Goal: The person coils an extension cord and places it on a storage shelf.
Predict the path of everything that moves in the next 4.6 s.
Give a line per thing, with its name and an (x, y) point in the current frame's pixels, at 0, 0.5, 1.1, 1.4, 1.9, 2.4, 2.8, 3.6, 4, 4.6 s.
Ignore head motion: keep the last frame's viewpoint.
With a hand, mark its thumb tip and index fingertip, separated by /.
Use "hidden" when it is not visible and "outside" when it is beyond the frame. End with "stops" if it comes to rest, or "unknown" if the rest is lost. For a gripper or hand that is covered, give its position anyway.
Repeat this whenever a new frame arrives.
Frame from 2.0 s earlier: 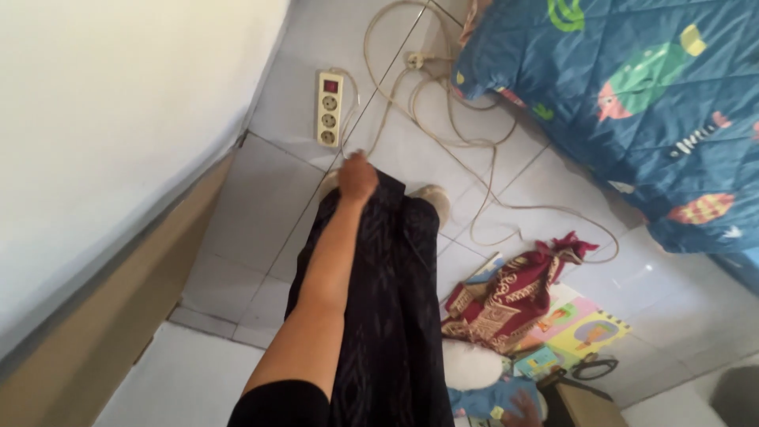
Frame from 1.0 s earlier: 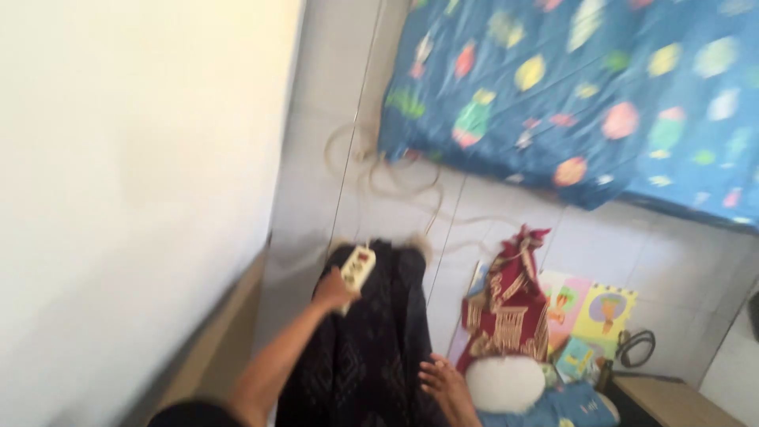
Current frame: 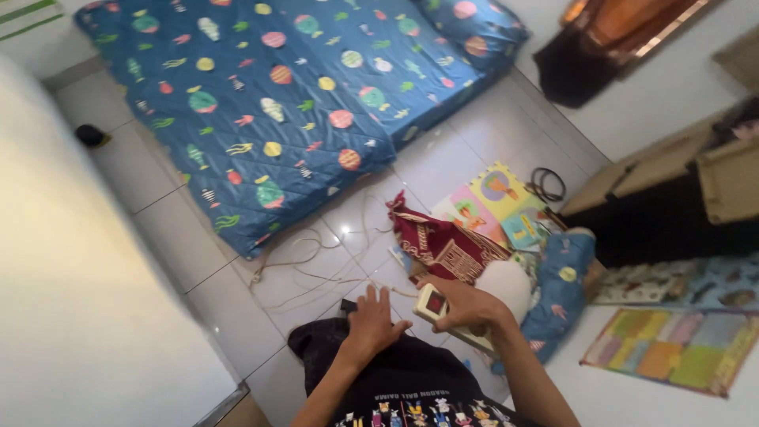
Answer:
cream power strip with extension cord: (448, 314) (651, 312) (656, 308) (630, 312) (611, 324) (590, 308) (557, 284) (673, 275) (548, 290) (540, 308)
left hand: (407, 328)/(379, 299) (443, 291)/(437, 291) (503, 275)/(497, 274) (551, 289)/(565, 269) (563, 278)/(576, 276) (557, 337)/(550, 289) (538, 310)/(531, 280) (461, 316)/(451, 313) (493, 295)/(492, 283) (500, 307)/(500, 273)
right hand: (435, 331)/(418, 285) (641, 349)/(650, 267) (685, 335)/(666, 253) (625, 348)/(608, 276) (626, 350)/(609, 263) (596, 311)/(598, 237) (534, 316)/(527, 257) (697, 311)/(622, 251) (555, 321)/(511, 271) (561, 341)/(493, 300)

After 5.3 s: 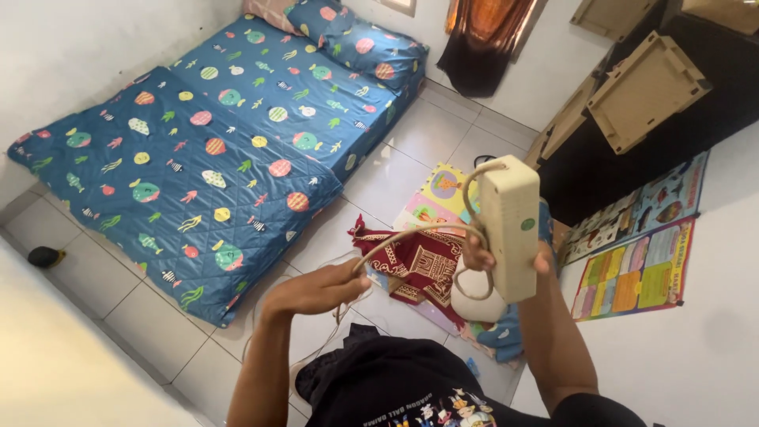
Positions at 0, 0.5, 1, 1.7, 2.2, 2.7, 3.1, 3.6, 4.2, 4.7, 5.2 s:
cream power strip with extension cord: (512, 230) (461, 227) (434, 234) (422, 247) (420, 244) (406, 243) (411, 247) (422, 237) (406, 242) (408, 249) (422, 242)
left hand: (368, 281)/(355, 289) (351, 185)/(371, 201) (402, 188)/(414, 192) (376, 185)/(383, 176) (379, 192)/(384, 176) (356, 223)/(391, 183) (386, 227)/(392, 189) (408, 207)/(388, 185) (390, 209)/(360, 181) (384, 204)/(358, 199) (399, 217)/(370, 215)
right hand: (542, 268)/(478, 233) (482, 264)/(431, 230) (455, 255)/(408, 237) (447, 266)/(387, 238) (443, 266)/(394, 247) (410, 274)/(390, 233) (423, 280)/(389, 242) (439, 249)/(394, 231) (400, 260)/(388, 238) (410, 262)/(386, 240) (421, 256)/(397, 233)

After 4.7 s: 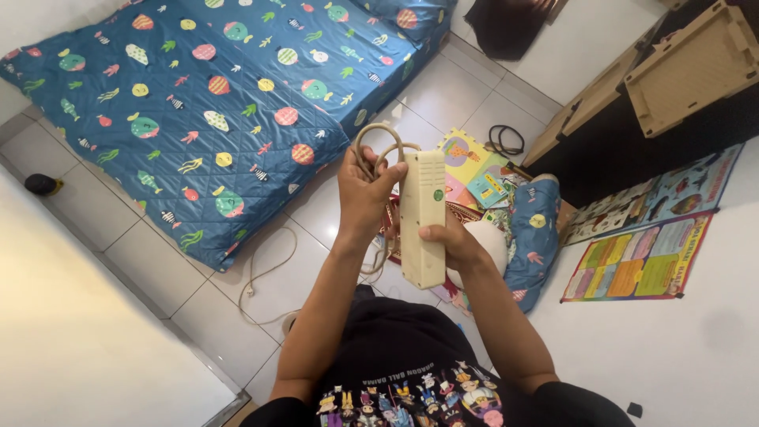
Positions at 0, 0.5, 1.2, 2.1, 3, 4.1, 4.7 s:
cream power strip with extension cord: (423, 217) (439, 211) (430, 200) (427, 179) (418, 199) (405, 195) (423, 178)
left hand: (403, 166)/(376, 157) (418, 182)/(386, 176) (414, 165)/(394, 166) (422, 153)/(395, 150) (395, 168)/(400, 179) (370, 138)/(368, 141) (379, 177)/(389, 176)
right hand: (425, 231)/(400, 205) (436, 226)/(412, 198) (423, 215)/(421, 171) (425, 199)/(433, 165) (413, 228)/(426, 158) (395, 205)/(408, 168) (409, 198)/(435, 153)

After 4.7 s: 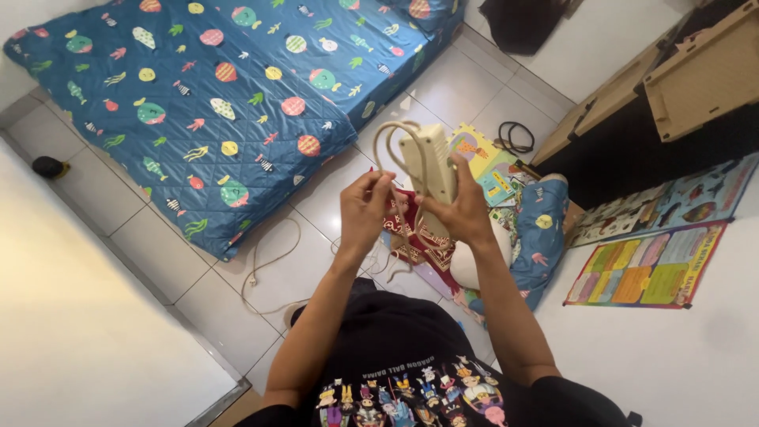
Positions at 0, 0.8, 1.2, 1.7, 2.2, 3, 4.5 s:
cream power strip with extension cord: (432, 178) (423, 198) (421, 196) (418, 190) (416, 191) (414, 199) (500, 139)
left hand: (386, 176)/(397, 174) (409, 178)/(405, 187) (408, 178)/(391, 166) (385, 167)/(380, 159) (419, 172)/(417, 163) (401, 157)/(401, 167) (422, 234)/(435, 251)
right hand: (416, 198)/(445, 152) (414, 210)/(429, 171) (414, 211)/(427, 171) (406, 206)/(429, 162) (414, 210)/(425, 163) (405, 219)/(420, 177) (475, 160)/(498, 118)

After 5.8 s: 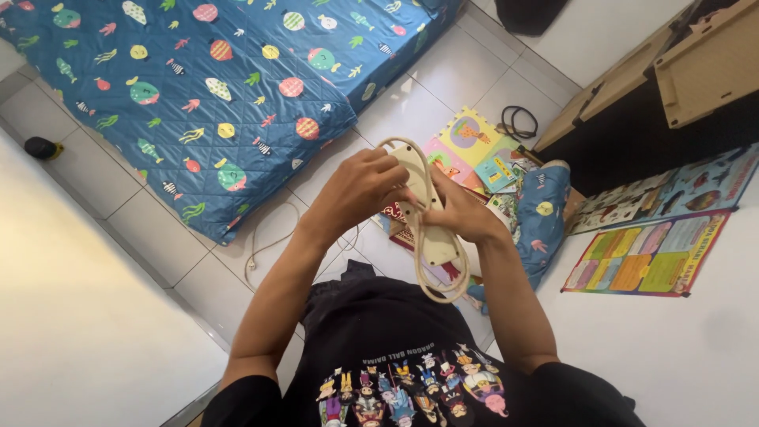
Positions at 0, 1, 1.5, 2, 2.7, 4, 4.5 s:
cream power strip with extension cord: (423, 213) (457, 196) (487, 151) (451, 166) (432, 174) (452, 156) (481, 132)
left hand: (413, 198)/(398, 184) (406, 191)/(384, 171) (414, 193)/(414, 163) (426, 197)/(428, 175) (426, 209)/(406, 169) (385, 234)/(395, 246) (418, 303)/(442, 283)
right hand: (417, 219)/(412, 164) (443, 204)/(448, 144) (468, 161)/(500, 118) (437, 176)/(463, 131) (419, 189)/(434, 146) (435, 171)/(447, 130) (463, 135)/(514, 99)

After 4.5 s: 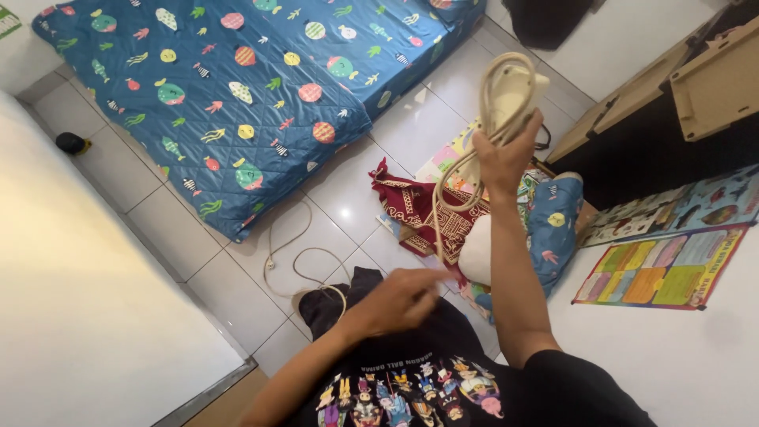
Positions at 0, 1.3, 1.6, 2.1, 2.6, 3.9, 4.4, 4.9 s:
cream power strip with extension cord: (498, 130) (439, 181) (449, 172) (461, 171) (442, 172) (430, 189) (424, 189) (427, 184)
left hand: (432, 293)/(456, 275) (436, 177)/(431, 181) (466, 204)/(453, 202) (478, 239)/(470, 237) (440, 184)/(435, 194) (421, 194)/(414, 185) (421, 192)/(411, 191) (435, 198)/(412, 178)
right hand: (479, 135)/(530, 102) (427, 173)/(440, 158) (450, 164)/(468, 150) (447, 170)/(469, 150) (459, 173)/(441, 155) (430, 215)/(422, 175) (411, 198)/(431, 173) (426, 183)/(428, 174)

